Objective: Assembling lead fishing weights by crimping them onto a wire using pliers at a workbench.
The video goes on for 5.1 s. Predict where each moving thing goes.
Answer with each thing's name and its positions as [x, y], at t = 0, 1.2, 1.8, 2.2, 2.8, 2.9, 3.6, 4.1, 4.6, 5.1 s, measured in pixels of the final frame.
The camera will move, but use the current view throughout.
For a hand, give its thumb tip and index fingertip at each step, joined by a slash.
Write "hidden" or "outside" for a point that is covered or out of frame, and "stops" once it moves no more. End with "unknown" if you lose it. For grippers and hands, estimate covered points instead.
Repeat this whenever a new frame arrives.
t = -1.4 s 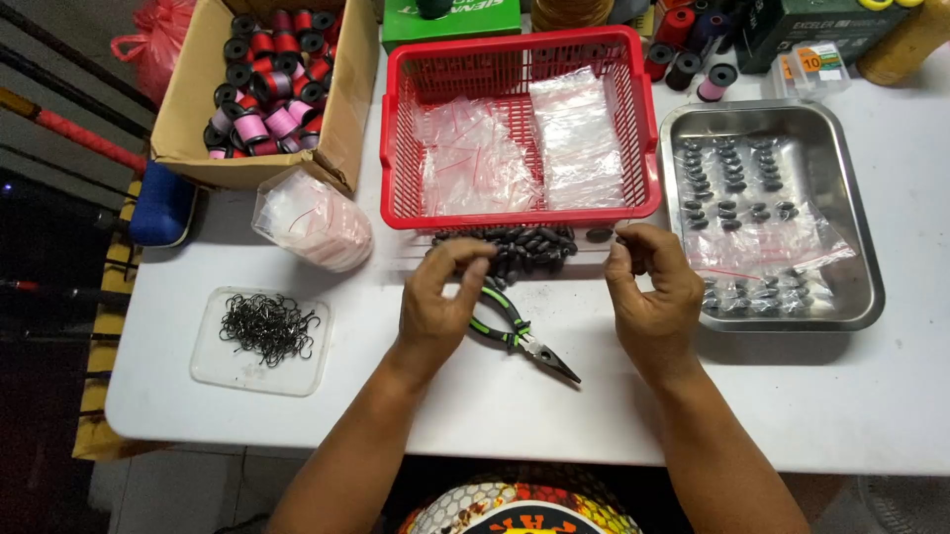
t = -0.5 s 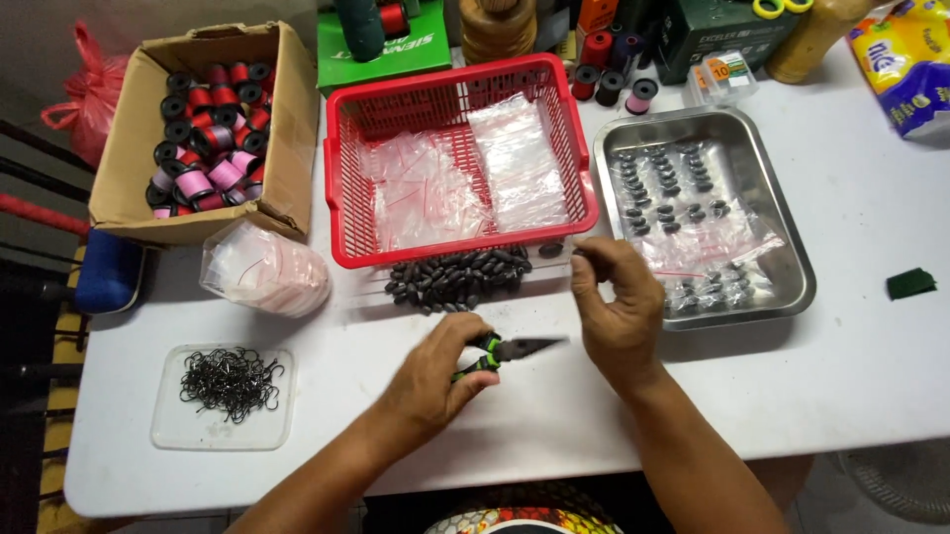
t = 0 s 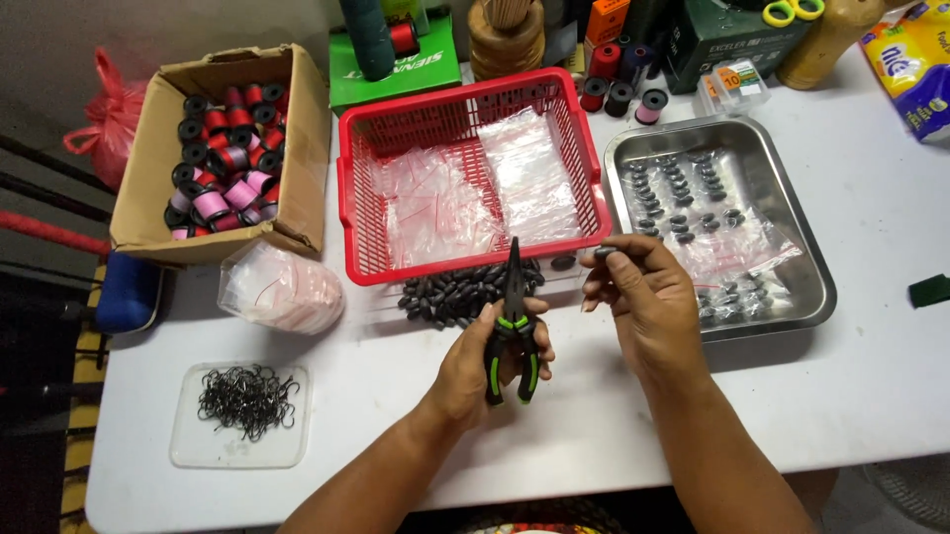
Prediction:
black and green needle-nose pliers: [514, 322] [509, 331] [508, 327] [507, 323] [510, 330] [511, 331] [500, 362] [487, 378] [503, 359] [495, 361]
oval gray lead weight: [604, 252] [567, 277] [583, 268] [585, 266] [586, 275] [586, 276] [622, 253] [630, 254] [619, 252] [612, 261]
left hand: [488, 305]/[545, 309] [523, 328]/[542, 314] [521, 324]/[540, 313] [520, 323]/[536, 311] [522, 331]/[541, 318] [523, 332]/[542, 318] [519, 388]/[503, 348] [496, 394]/[480, 357] [517, 375]/[497, 322] [494, 375]/[500, 337]
right hand: [612, 259]/[606, 247] [579, 271]/[565, 269] [594, 264]/[582, 258] [592, 270]/[582, 257] [588, 279]/[573, 270] [589, 278]/[575, 270] [625, 258]/[626, 242] [634, 256]/[637, 241] [622, 258]/[619, 242] [614, 264]/[608, 246]

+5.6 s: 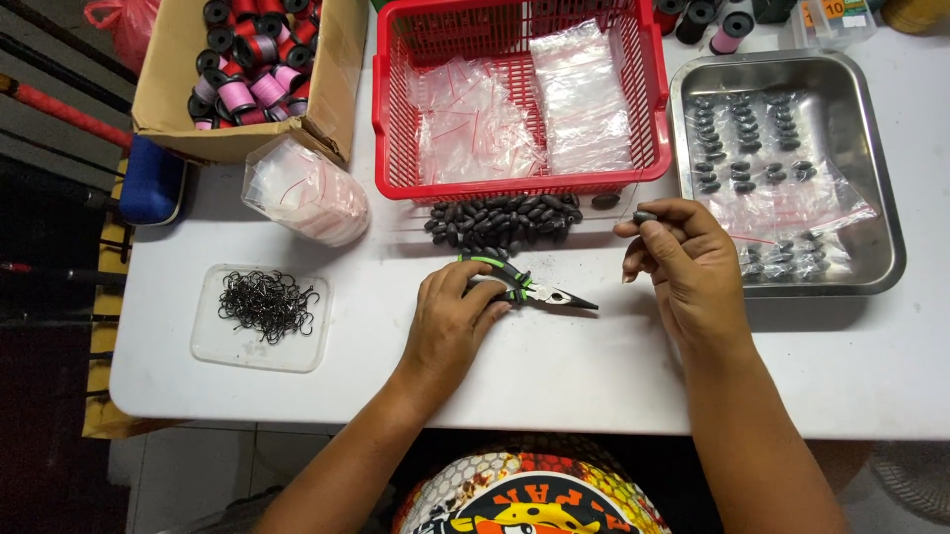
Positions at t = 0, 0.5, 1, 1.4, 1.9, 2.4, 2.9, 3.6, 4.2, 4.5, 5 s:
black and green needle-nose pliers: [517, 288] [519, 284] [520, 286] [520, 287] [512, 286] [544, 285] [570, 282] [547, 292] [508, 278] [540, 283] [508, 270]
oval gray lead weight: [644, 218] [641, 221] [579, 271] [590, 269] [637, 252] hidden hidden [639, 236] [584, 196] [595, 199] [605, 197]
left hand: [508, 303]/[503, 289] [514, 299]/[512, 276] [529, 276]/[517, 272] [541, 305]/[526, 271] [525, 307]/[531, 269] [564, 293]/[568, 257] [566, 285]/[569, 263] [550, 263]/[548, 289] [525, 243]/[554, 267] [524, 275]/[558, 274] [538, 276]/[557, 255]
right hand: [645, 223]/[644, 205] [649, 226]/[635, 211] [583, 279]/[574, 267] [595, 273]/[587, 259] [643, 255]/[638, 242] [578, 298]/[570, 286] [583, 321]/[589, 306] [638, 249]/[625, 227] [589, 204]/[575, 186] [602, 205]/[588, 186] [609, 202]/[597, 183]

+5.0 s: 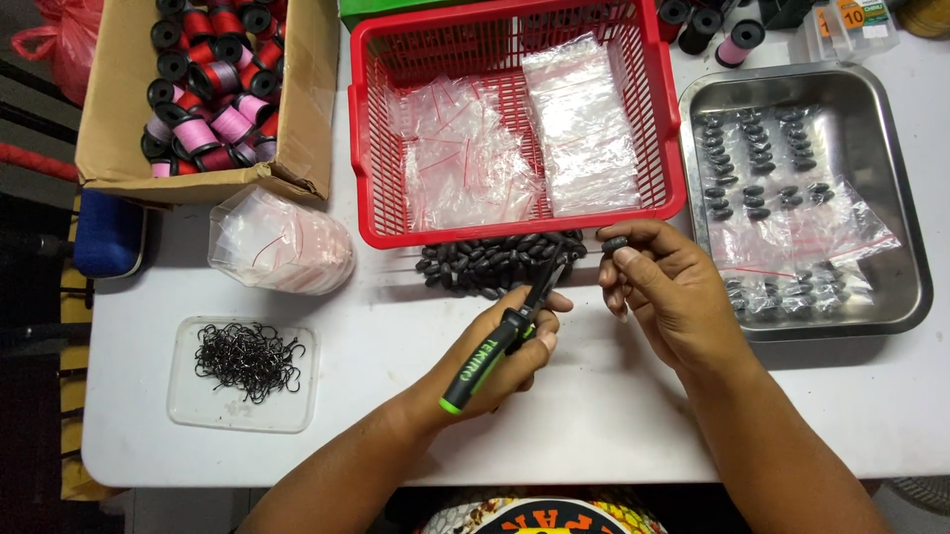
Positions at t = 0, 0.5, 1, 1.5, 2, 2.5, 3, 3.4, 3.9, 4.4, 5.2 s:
black and green needle-nose pliers: [512, 329] [496, 352] [506, 374] [505, 360] [526, 365] [523, 369] stops
oval gray lead weight: [615, 245] [595, 264] [596, 268] [591, 265] [572, 285] [573, 297] [574, 303] [580, 293] [573, 303] [576, 290] [575, 301]
left hand: [546, 338]/[565, 309] [548, 313]/[547, 330] [547, 323]/[535, 334] [543, 307]/[540, 325] [566, 314]/[565, 322] [565, 324]/[561, 334] [567, 326]/[561, 340] [571, 335]/[561, 343] [571, 332]/[561, 339] stops
right hand: [619, 251]/[604, 228] [604, 267]/[583, 252] [602, 269]/[587, 258] [598, 270]/[584, 254] [578, 291]/[571, 273] [564, 298]/[558, 285] [563, 307]/[563, 296] [573, 298]/[571, 281] [565, 307]/[559, 294] [571, 291]/[569, 274] [567, 307]/[566, 289]

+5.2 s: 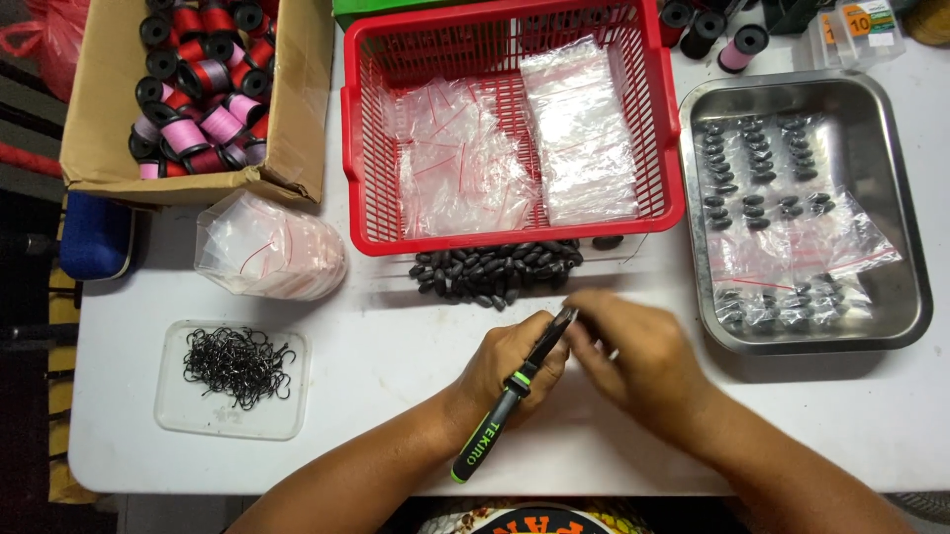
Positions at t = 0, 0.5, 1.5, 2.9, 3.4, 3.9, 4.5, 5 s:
right hand: [563, 319]/[562, 301] [562, 326]/[556, 310] [568, 320]/[564, 301] [566, 327]/[563, 310] [582, 311]/[583, 299] [571, 324]/[568, 307] [557, 335]/[554, 318] [574, 322]/[570, 303]

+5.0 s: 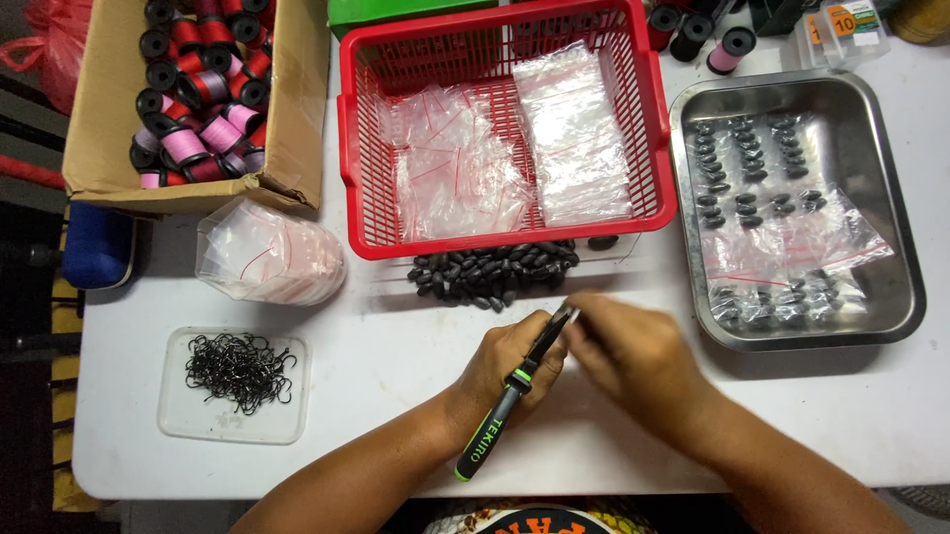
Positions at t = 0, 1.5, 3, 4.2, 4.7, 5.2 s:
black and green needle-nose pliers: [518, 383] [518, 383] [518, 386] [508, 398] [515, 402] [519, 402]
oval gray lead weight: [572, 310] [565, 320] [577, 306] [598, 295] [590, 296] [596, 291]
left hand: [564, 337]/[551, 353] [562, 345]/[552, 357] [566, 345]/[550, 357] [554, 342]/[573, 308] [564, 342]/[584, 292] [565, 345]/[580, 295]
right hand: [569, 320]/[565, 301] [559, 331]/[555, 313] [576, 315]/[572, 299] [607, 302]/[592, 283] stops

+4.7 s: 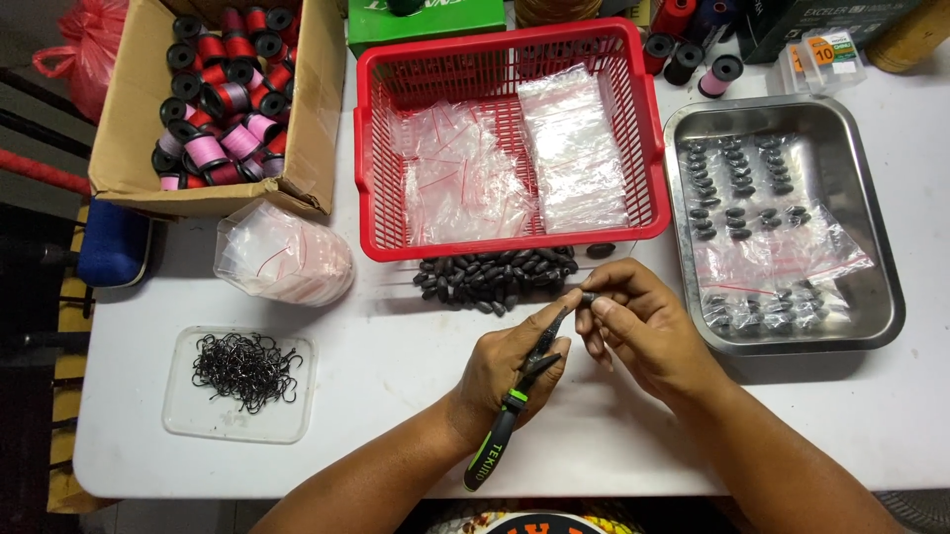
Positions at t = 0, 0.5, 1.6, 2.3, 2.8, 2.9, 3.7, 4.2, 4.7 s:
black and green needle-nose pliers: [515, 398] [519, 399] [525, 398] [505, 377] [520, 377] [524, 379] [530, 384] stops
oval gray lead weight: [586, 300] [592, 295] [590, 290] [597, 277] [571, 305] [573, 307] [579, 303] [574, 321] [577, 320]
left hand: [562, 341]/[581, 294] [563, 344]/[578, 297] [569, 343]/[579, 289] [554, 325]/[563, 334] [563, 325]/[561, 350] [565, 327]/[564, 352] [566, 339]/[565, 354] [563, 347]/[566, 351] [567, 341]/[559, 360]
right hand: [597, 301]/[585, 281] [596, 303]/[585, 283] [596, 291]/[577, 275] [605, 283]/[588, 277] [571, 309]/[563, 294] [568, 308]/[560, 293] [572, 306]/[567, 293] [563, 329]/[557, 313] [570, 329]/[567, 310]

